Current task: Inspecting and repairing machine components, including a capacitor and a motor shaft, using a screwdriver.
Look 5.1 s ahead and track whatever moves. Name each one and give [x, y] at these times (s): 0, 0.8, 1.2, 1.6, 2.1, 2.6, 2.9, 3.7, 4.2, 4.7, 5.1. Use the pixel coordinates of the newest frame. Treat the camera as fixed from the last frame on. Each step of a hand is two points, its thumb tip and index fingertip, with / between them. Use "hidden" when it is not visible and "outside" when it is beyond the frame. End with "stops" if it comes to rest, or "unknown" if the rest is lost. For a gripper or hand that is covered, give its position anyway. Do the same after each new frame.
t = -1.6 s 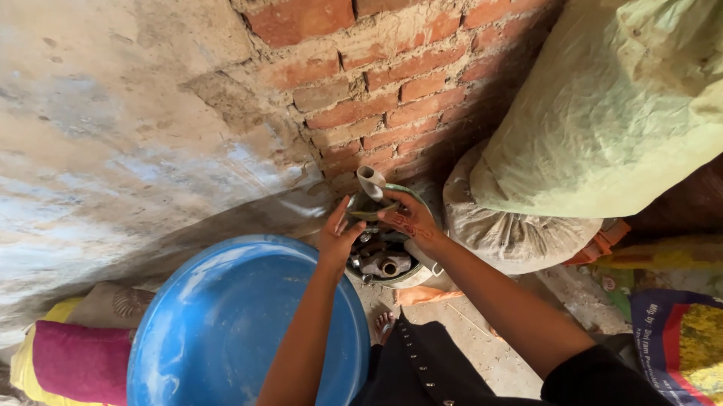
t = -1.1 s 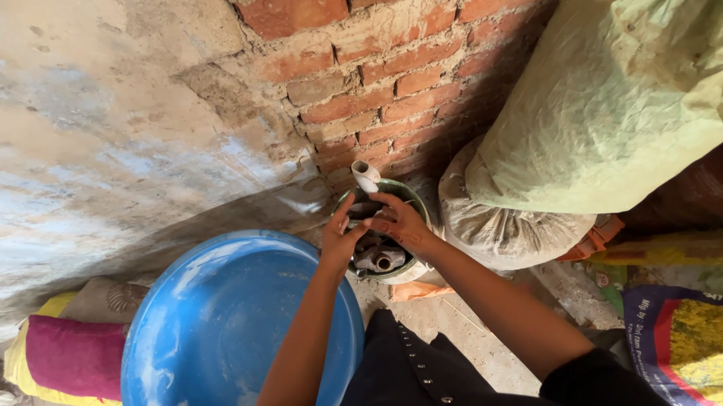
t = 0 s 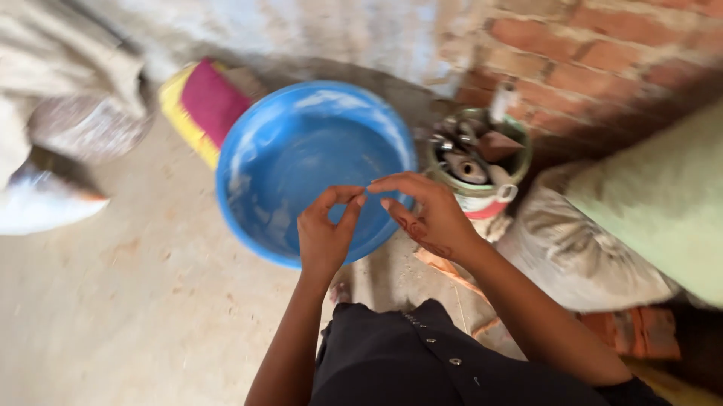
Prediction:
left hand: [358, 198]/[358, 191] [9, 328]/outside outside outside outside outside outside outside outside unknown
right hand: [382, 205]/[373, 189] [35, 327]/[6, 311] outside outside outside outside outside outside outside outside unknown

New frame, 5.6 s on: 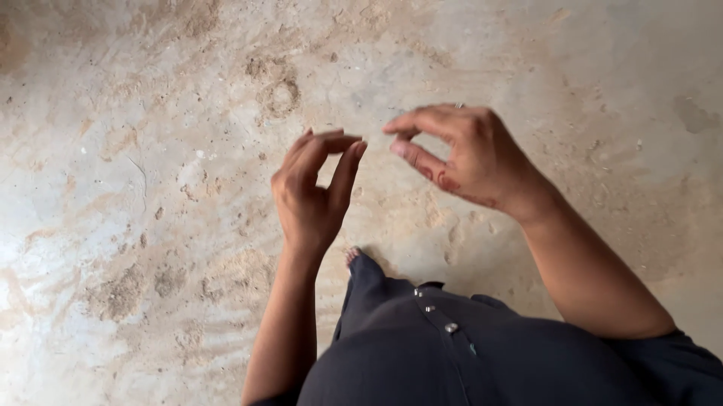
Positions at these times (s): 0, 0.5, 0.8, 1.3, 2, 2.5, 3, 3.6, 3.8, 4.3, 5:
left hand: [359, 145]/[353, 144] [268, 4]/outside outside outside outside outside outside outside outside outside outside
right hand: [395, 151]/[391, 132] [286, 20]/[286, 6] outside outside outside outside outside outside outside outside outside

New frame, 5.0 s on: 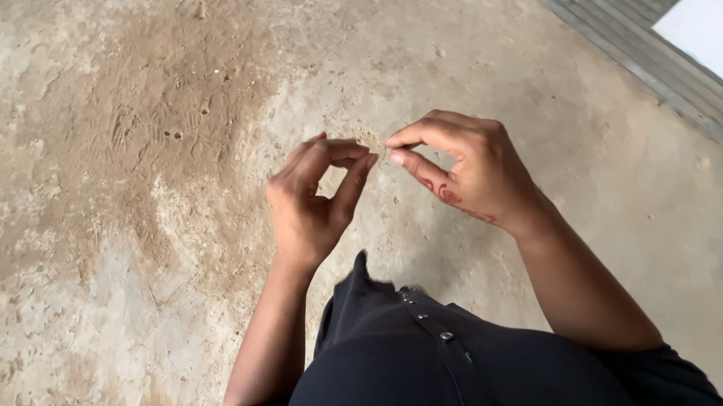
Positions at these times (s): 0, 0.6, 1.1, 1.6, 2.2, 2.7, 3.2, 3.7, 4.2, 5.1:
left hand: [369, 159]/[358, 156] outside outside outside outside outside outside outside outside outside
right hand: [392, 159]/[394, 145] outside outside outside outside outside outside outside outside outside

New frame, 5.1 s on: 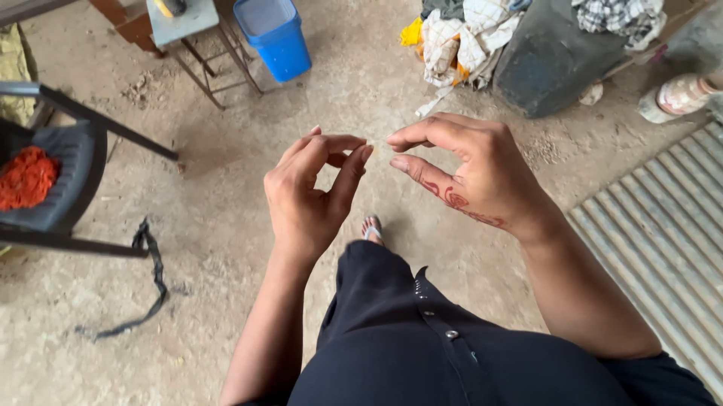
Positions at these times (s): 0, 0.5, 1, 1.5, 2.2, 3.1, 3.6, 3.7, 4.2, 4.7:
left hand: [366, 150]/[358, 149] outside outside outside outside outside outside outside outside outside
right hand: [396, 165]/[396, 140] outside outside outside outside outside outside outside outside outside

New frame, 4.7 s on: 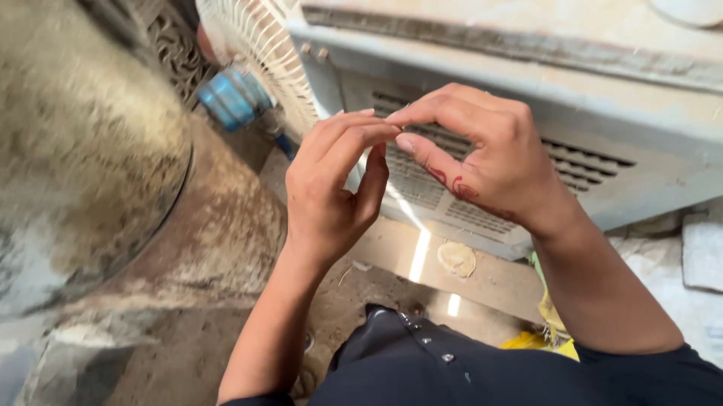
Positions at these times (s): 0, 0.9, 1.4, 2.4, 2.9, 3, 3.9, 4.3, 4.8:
left hand: [378, 147]/[388, 129] outside outside outside outside outside outside outside outside
right hand: [405, 143]/[401, 118] outside outside outside outside outside outside outside outside

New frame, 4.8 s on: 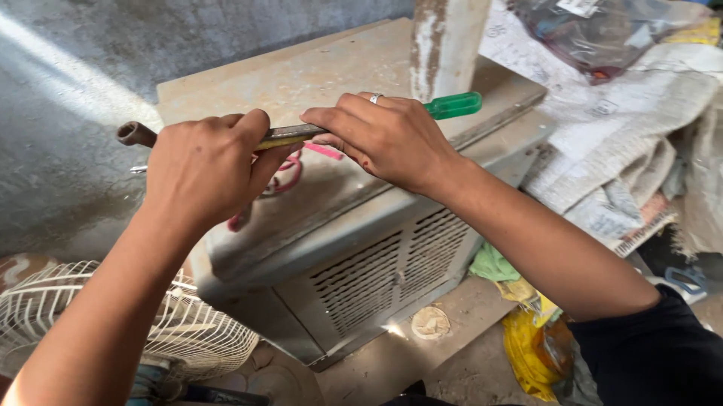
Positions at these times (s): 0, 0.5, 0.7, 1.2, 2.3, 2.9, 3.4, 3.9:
green-handled screwdriver and metal wrench: [296, 134] [518, 159] [644, 178] outside outside outside hidden hidden
left hand: [292, 146]/[247, 150] [476, 167]/[445, 148] [593, 182]/[548, 161] outside outside outside outside outside
right hand: [329, 139]/[307, 114] [551, 172]/[521, 135] [690, 191]/[664, 153] outside outside unknown

